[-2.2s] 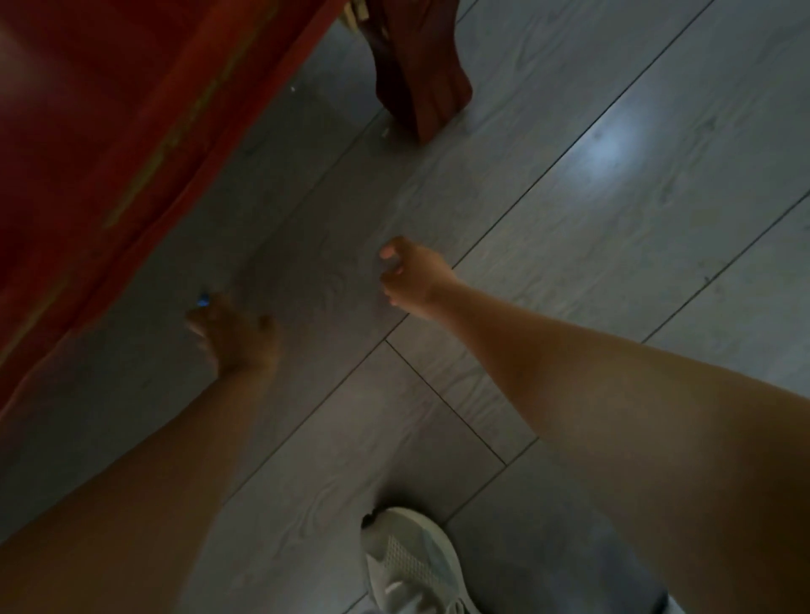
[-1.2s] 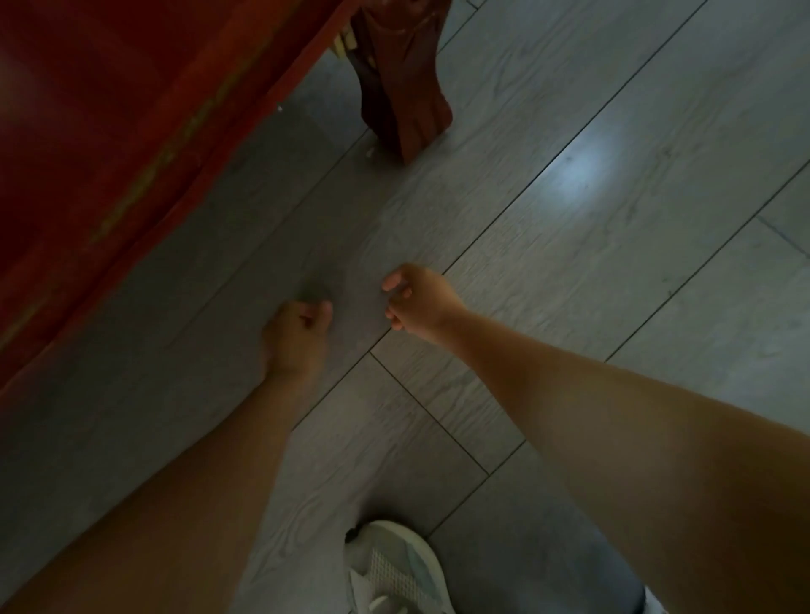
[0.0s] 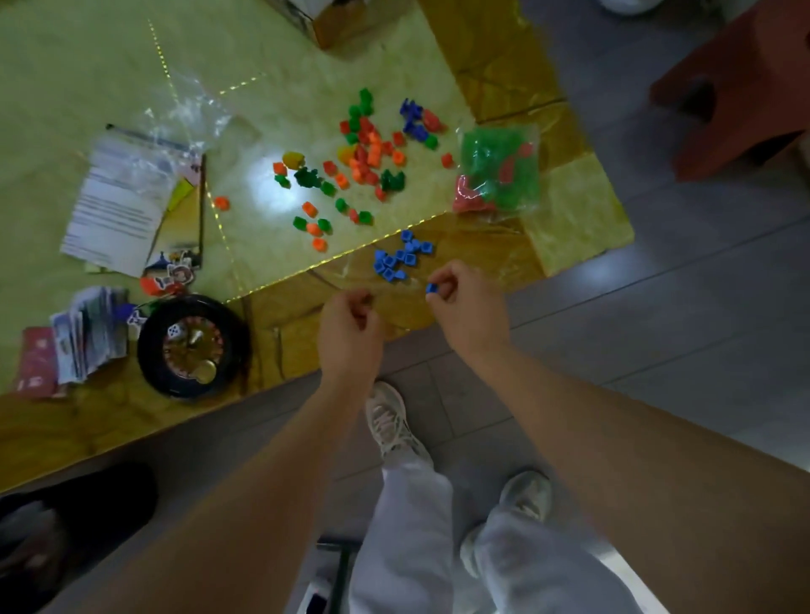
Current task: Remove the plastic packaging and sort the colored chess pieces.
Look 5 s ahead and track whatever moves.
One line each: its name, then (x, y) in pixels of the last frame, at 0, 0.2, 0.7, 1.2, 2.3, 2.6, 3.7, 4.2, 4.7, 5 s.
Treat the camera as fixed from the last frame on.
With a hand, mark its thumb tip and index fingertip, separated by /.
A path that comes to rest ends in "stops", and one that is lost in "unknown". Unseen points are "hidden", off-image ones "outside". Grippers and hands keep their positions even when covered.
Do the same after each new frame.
small blue game piece: (432, 289) (422, 275) hidden hidden hidden hidden hidden hidden hidden hidden
clear bag of green and red pieces: (497, 170) (497, 170) (497, 170) (513, 138) (521, 82) stops
bunch of small orange pieces: hidden hidden hidden hidden hidden hidden hidden (310, 158) (324, 157) (331, 157)
left hand: (370, 313)/(370, 294) (377, 292)/(371, 262) (366, 270)/(363, 252) (388, 187)/(398, 179) (352, 202)/(315, 192) (346, 195)/(313, 184) (351, 160)/(339, 170) (303, 159)/(312, 155) (348, 152)/(335, 156) (335, 148)/(330, 156)
right hand: (430, 291)/(430, 280) (426, 282)/(429, 260) (430, 257)/(433, 229) (489, 170)/(490, 147) (410, 133)/(415, 147) (405, 137)/(408, 152) (364, 118)/(378, 131) (374, 94)/(378, 110) (392, 88)/(379, 101) (397, 103)/(381, 112)

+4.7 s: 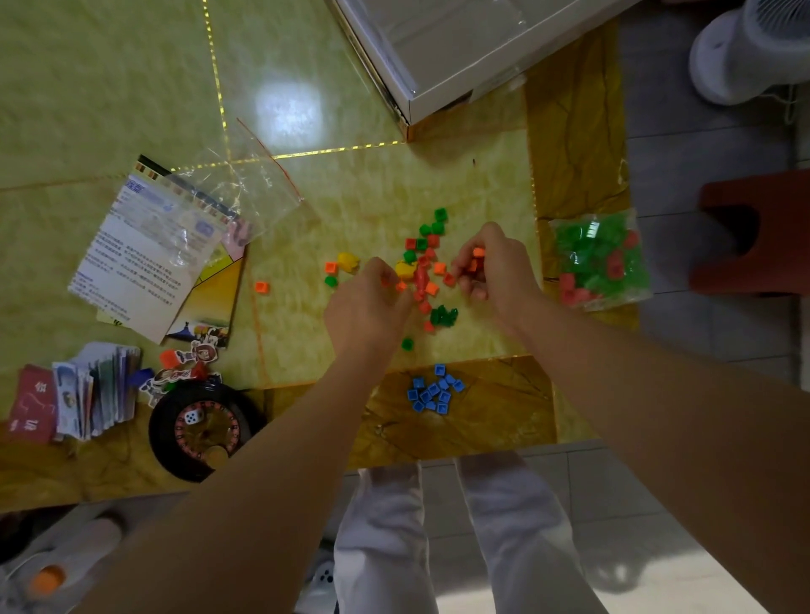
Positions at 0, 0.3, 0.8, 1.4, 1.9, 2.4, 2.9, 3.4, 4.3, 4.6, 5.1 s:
bunch of small orange pieces: (477, 257) (463, 256) (443, 255) (397, 329) (401, 314) (405, 299) (409, 284) (380, 271) (324, 247) (400, 292) (559, 406)
bunch of small orange pieces: (383, 286) (390, 284) (373, 319) (352, 360) hidden hidden hidden hidden (276, 279) (304, 294) hidden
left hand: (408, 284)/(394, 281) (397, 278)/(389, 280) (320, 292)/(335, 303) (368, 354)/(333, 356) (297, 354)/(299, 381) (298, 314)/(310, 316) (354, 307)/(347, 301) (235, 288)/(251, 296) (260, 272)/(282, 277) (297, 292)/(309, 304) (498, 372)/(503, 392)
right hand: (475, 245)/(460, 267) (473, 250)/(456, 265) (436, 247)/(448, 249) (389, 300)/(388, 319) (354, 329)/(360, 336) (345, 321)/(356, 320) (416, 260)/(413, 293) (337, 235)/(340, 267) (333, 234)/(334, 249) (393, 260)/(397, 288) (542, 366)/(545, 392)

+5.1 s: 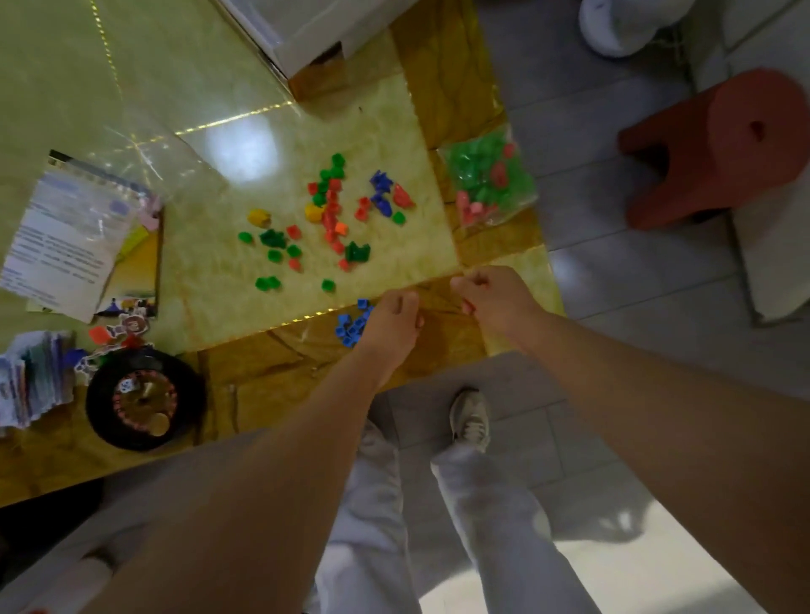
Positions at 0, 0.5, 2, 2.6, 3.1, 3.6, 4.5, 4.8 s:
bunch of small orange pieces: (467, 306) hidden (467, 295) (464, 300) hidden hidden (452, 297) hidden
left hand: (412, 291)/(418, 308) (425, 308)/(428, 299) (440, 319)/(422, 288) (379, 270)/(373, 264) (342, 257)/(330, 249) (315, 249)/(312, 244) (362, 275)/(365, 278) (328, 261)/(326, 240)
right hand: (451, 278)/(458, 301) (455, 294)/(447, 285) (470, 296)/(464, 267) (459, 254)/(466, 250) (391, 216)/(381, 218) (338, 226)/(342, 219) (443, 297)/(445, 286) (412, 247)/(408, 248)

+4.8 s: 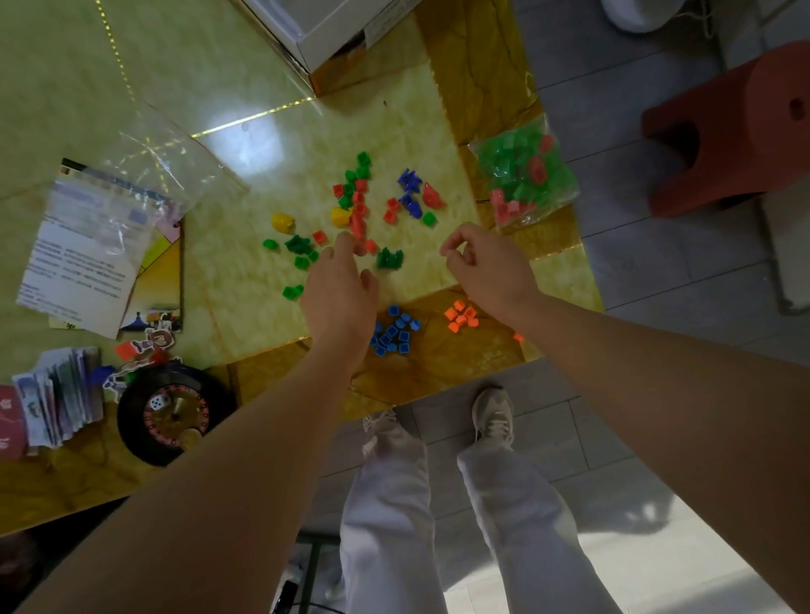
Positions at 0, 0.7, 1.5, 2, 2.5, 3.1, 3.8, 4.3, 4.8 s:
bunch of small red pieces: (359, 213) (359, 213) (359, 213) (359, 213) (359, 213) (359, 213) (360, 205) (388, 175) (364, 185)
left hand: (361, 269)/(358, 247) (345, 212)/(349, 224) (342, 195)/(345, 208) (388, 185)/(377, 178) (391, 172)/(378, 183) (320, 210)/(344, 206) (327, 228)/(321, 239) (289, 200)/(313, 197) (332, 178)/(333, 172)
right hand: (449, 252)/(444, 253) (380, 203)/(384, 199) (453, 144)/(460, 141) (474, 131)/(494, 126) (462, 102)/(470, 117) (423, 182)/(412, 206) (355, 202)/(362, 191) (383, 167)/(368, 174) (358, 185)/(356, 172)

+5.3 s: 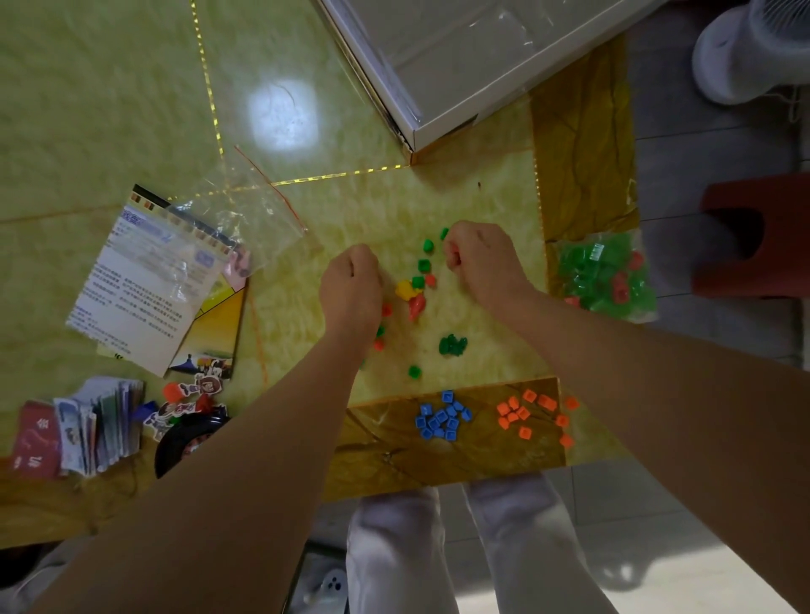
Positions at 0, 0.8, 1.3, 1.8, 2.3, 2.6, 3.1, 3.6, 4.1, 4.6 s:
bunch of small red pieces: (451, 257) (428, 284) hidden hidden hidden hidden hidden (379, 419) (366, 422) (355, 425)
dark green figurine: hidden hidden (365, 308) (286, 300) stops
left hand: (362, 254)/(372, 277) (386, 293)/(378, 301) (371, 303)/(368, 299) (396, 303)/(385, 294) (326, 319)/(319, 357) (357, 361)/(355, 366) (331, 361)/(323, 381) (349, 407)/(355, 417) (357, 437)/(359, 466) (340, 432)/(340, 426)
right hand: (455, 232)/(453, 261) (427, 280)/(431, 267) (435, 258)/(433, 293) (431, 276)/(434, 304) (395, 315)/(398, 334) (374, 345)/(389, 329) (384, 335)/(394, 339) (380, 408)/(388, 417) (362, 452)/(365, 450) (369, 422)/(361, 417)

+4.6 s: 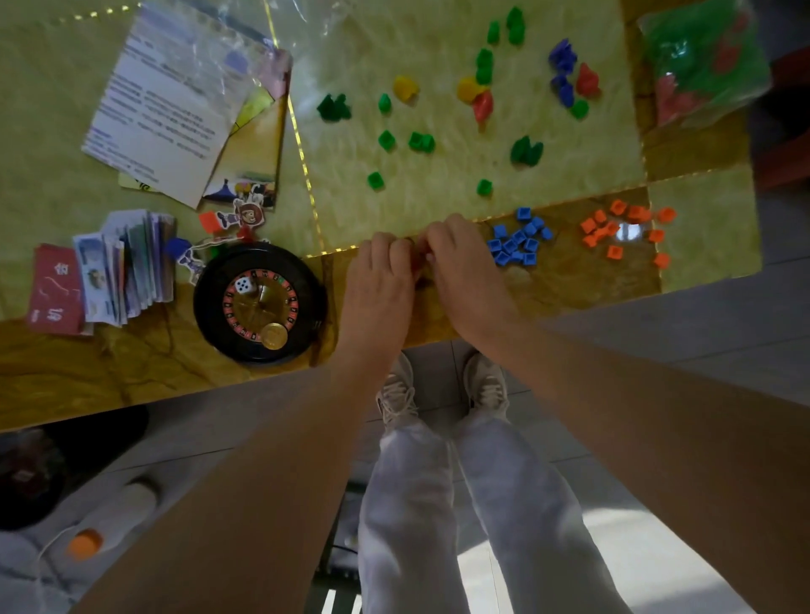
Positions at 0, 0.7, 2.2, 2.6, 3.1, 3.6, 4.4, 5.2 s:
bunch of small green pieces: hidden hidden hidden hidden (439, 121) (418, 137) hidden (502, 28)
bunch of small green pieces: hidden hidden hidden hidden (361, 143) (381, 135) (384, 95) hidden
left hand: (403, 265)/(402, 260) (422, 275)/(397, 251) (392, 288)/(389, 235) (372, 190)/(364, 163) (370, 139)/(367, 133) (381, 133)/(369, 129) (386, 97)/(369, 80) (411, 32)/(435, 42)
right hand: (435, 254)/(425, 251) (443, 266)/(421, 243) (447, 254)/(433, 220) (446, 169)/(442, 146) (427, 127)/(437, 116) (410, 137)/(415, 120) (515, 34)/(504, 64) (489, 34)/(493, 36)

